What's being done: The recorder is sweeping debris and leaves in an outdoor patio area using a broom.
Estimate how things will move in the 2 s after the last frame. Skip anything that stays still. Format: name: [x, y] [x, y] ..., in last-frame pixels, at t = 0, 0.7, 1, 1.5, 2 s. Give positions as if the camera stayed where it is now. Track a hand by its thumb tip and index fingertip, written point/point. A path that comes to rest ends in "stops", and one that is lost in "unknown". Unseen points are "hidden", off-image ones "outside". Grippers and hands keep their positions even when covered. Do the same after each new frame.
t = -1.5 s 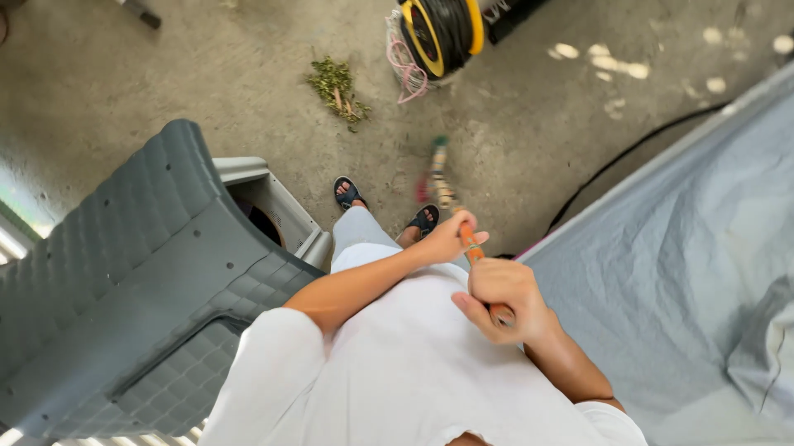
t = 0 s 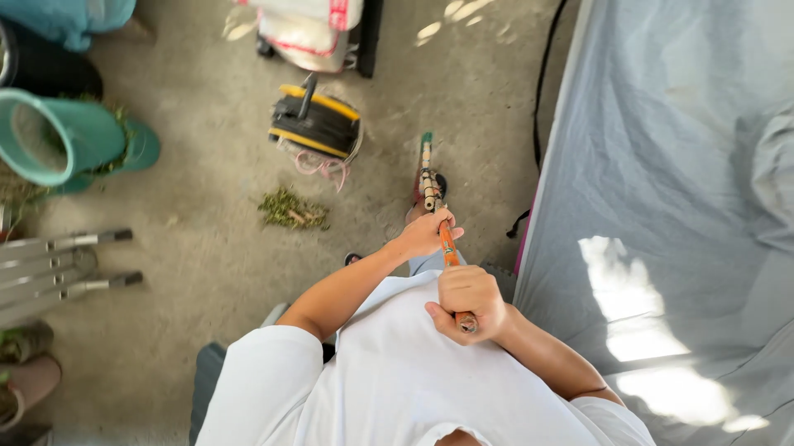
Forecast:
broom with orange handle and multicolored bristles: [438, 213] outside [476, 31] [448, 168] [346, 279]
left hand: [461, 232]/[448, 226] [479, 58]/[475, 27] [476, 75]/[469, 65] [456, 186]/[448, 185] [370, 276]/[365, 273]
right hand: [435, 304]/[464, 314] [490, 59]/[484, 56] [480, 92]/[483, 87] [458, 253]/[473, 238] [341, 372]/[352, 358]

